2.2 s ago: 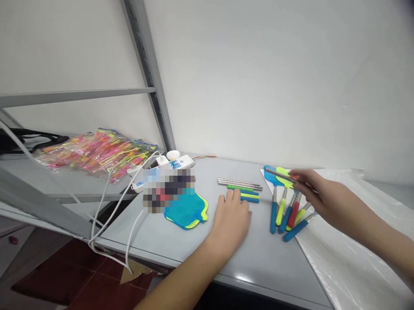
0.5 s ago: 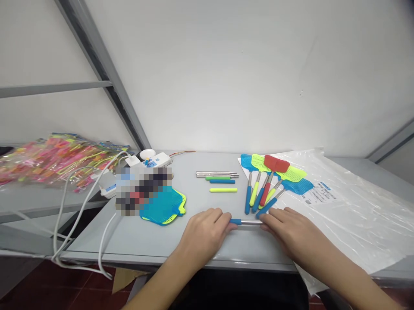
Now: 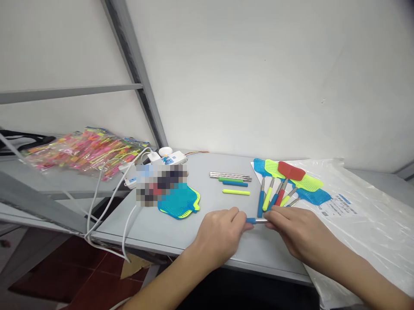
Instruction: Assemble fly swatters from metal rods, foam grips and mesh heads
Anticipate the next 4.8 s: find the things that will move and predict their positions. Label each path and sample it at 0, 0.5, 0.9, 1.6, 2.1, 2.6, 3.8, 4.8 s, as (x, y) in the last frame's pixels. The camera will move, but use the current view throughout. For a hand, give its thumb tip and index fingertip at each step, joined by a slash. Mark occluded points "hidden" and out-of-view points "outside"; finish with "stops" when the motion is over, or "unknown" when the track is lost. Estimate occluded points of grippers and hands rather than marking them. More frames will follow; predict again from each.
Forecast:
telescopic metal rod: (261, 220) (161, 191) (145, 200) (200, 176) (286, 207) (267, 212) (273, 220) (274, 225)
blue foam grip: (248, 220) (155, 206) (151, 226) (205, 210) (259, 229) (243, 227) (249, 233) hidden
blue mesh swatter head: (178, 200) (178, 200) (177, 203) (269, 184) (343, 196) (324, 199) (328, 197) (318, 197)
left hand: (250, 223)/(240, 228) (156, 209)/(161, 208) (145, 210)/(155, 214) (197, 200)/(210, 203) (272, 222)/(274, 220) (256, 227)/(256, 217) (261, 232)/(262, 225) (274, 232)/(277, 237)
right hand: (271, 221)/(271, 229) (204, 198)/(201, 177) (183, 230)/(175, 210) (281, 201)/(281, 198) (321, 198)/(312, 201) (304, 208)/(303, 213) (311, 209)/(311, 217) (295, 211)/(303, 232)

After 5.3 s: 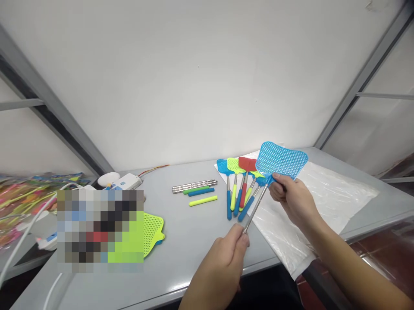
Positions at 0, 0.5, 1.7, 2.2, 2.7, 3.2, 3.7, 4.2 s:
telescopic metal rod: (256, 207) (271, 192) (268, 194) (269, 193) (279, 192) (279, 185) (258, 155) (252, 165)
blue foam grip: hidden hidden (189, 258) (190, 266) (195, 247) (183, 234) hidden hidden
blue mesh swatter head: (281, 161) (330, 139) (334, 139) (328, 133) (375, 127) (369, 122) (289, 110) (311, 117)
left hand: (247, 233)/(249, 251) (246, 220)/(245, 238) (255, 208)/(239, 225) (255, 213)/(242, 232) (247, 217)/(237, 232) (237, 211)/(226, 225) (219, 190)/(215, 205) (203, 186)/(201, 202)
right hand: (272, 173)/(283, 194) (280, 168)/(278, 186) (281, 170)/(289, 191) (252, 192)/(268, 214) (294, 167)/(299, 189) (291, 164)/(301, 185) (244, 161)/(259, 175) (248, 159)/(258, 178)

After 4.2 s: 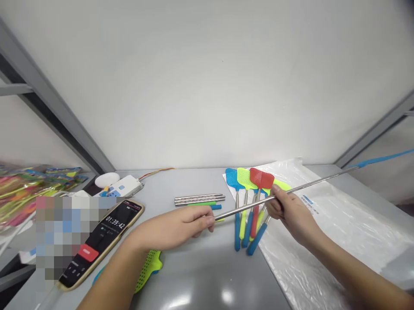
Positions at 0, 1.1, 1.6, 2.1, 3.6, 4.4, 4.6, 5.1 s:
telescopic metal rod: (278, 196) (303, 217) (286, 240) (339, 242) (289, 260) (346, 265) (344, 262) (368, 289)
blue foam grip: hidden hidden hidden (144, 282) (66, 277) outside outside outside
left hand: (216, 217)/(211, 233) (228, 225)/(220, 234) (207, 262)/(197, 273) (238, 255)/(232, 248) (165, 286)/(183, 272) (214, 301)/(197, 309) outside outside

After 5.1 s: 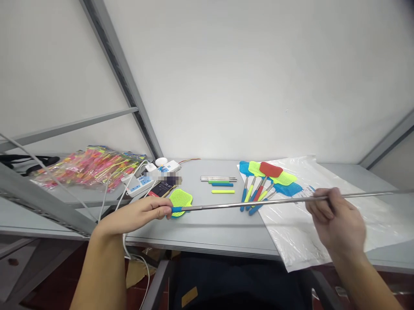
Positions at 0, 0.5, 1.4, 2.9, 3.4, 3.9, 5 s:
telescopic metal rod: (298, 200) (269, 178) (276, 208) (240, 202) (232, 207) (245, 197) (255, 178)
blue foam grip: (172, 209) (158, 175) (188, 210) (185, 207) (201, 211) (217, 199) (245, 202)
blue mesh swatter head: hidden (390, 183) hidden (319, 199) (283, 205) (287, 199) (259, 159)
left hand: (172, 210)/(171, 221) (158, 162)/(153, 168) (179, 199)/(179, 211) (168, 196)/(172, 207) (180, 202)/(187, 218) (215, 197)/(216, 196) (249, 179)/(245, 181)
right hand: (334, 189)/(318, 194) (297, 171)/(297, 176) (298, 199)/(292, 218) (307, 196)/(292, 185) (268, 200)/(253, 191) (262, 192)/(258, 185) (269, 223)/(270, 206)

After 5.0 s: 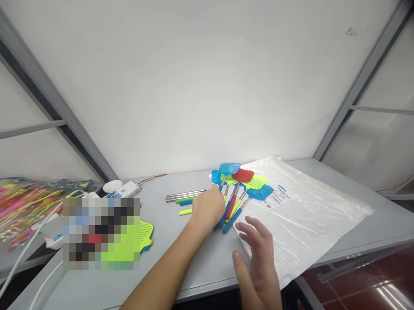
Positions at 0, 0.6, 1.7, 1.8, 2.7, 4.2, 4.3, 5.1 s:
blue mesh swatter head: (230, 169) (236, 176) stops
telescopic metal rod: hidden hidden (186, 198) (187, 199) (237, 226) (185, 209) (172, 205) (84, 231)
yellow foam grip: (188, 212) (188, 212) (188, 212) (187, 220) (190, 236) (170, 232) (165, 231) (112, 259)
left hand: (220, 194)/(216, 196) (226, 201)/(222, 206) (193, 239)/(190, 221) (192, 239)/(190, 222) (187, 241)/(192, 240) (173, 233)/(175, 238) (166, 230)/(170, 233) (103, 237)/(110, 237)
right hand: (240, 253)/(239, 229) (253, 237)/(248, 227) (188, 194)/(188, 198) (191, 194)/(190, 197) (251, 234)/(245, 227) (199, 208)/(189, 191) (200, 202)/(195, 182) (136, 262)/(150, 249)

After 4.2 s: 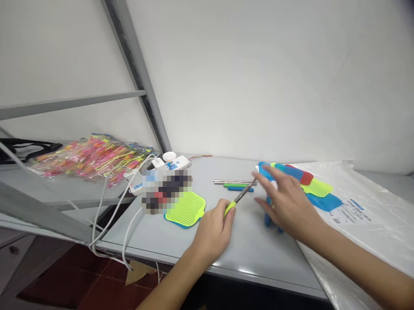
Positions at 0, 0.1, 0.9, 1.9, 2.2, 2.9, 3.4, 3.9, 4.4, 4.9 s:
telescopic metal rod: (244, 191) (232, 184) (164, 185) (277, 170) (285, 201) (291, 215) (289, 216) (289, 216) (290, 217) (290, 221)
yellow foam grip: (228, 208) (224, 206) (184, 216) (260, 186) hidden hidden hidden hidden hidden hidden
yellow mesh swatter head: (186, 208) (186, 208) (191, 208) (334, 185) (349, 241) (358, 249) (358, 248) (357, 247) (361, 247) (352, 248)
left hand: (232, 211)/(231, 216) (227, 206)/(228, 210) (178, 195)/(181, 196) (274, 182)/(271, 191) (267, 203)/(265, 205) (273, 209)/(268, 209) (272, 211)/(267, 210) (271, 210)/(269, 208) (276, 215)/(268, 212) (270, 215)/(270, 214)
right hand: (261, 195)/(255, 175) (263, 189)/(263, 166) (196, 224)/(204, 216) (332, 154)/(324, 152) (308, 213)/(306, 211) (323, 236)/(315, 225) (322, 235)/(313, 225) (321, 234)/(312, 224) (324, 234)/(311, 223) (314, 231)/(307, 222)

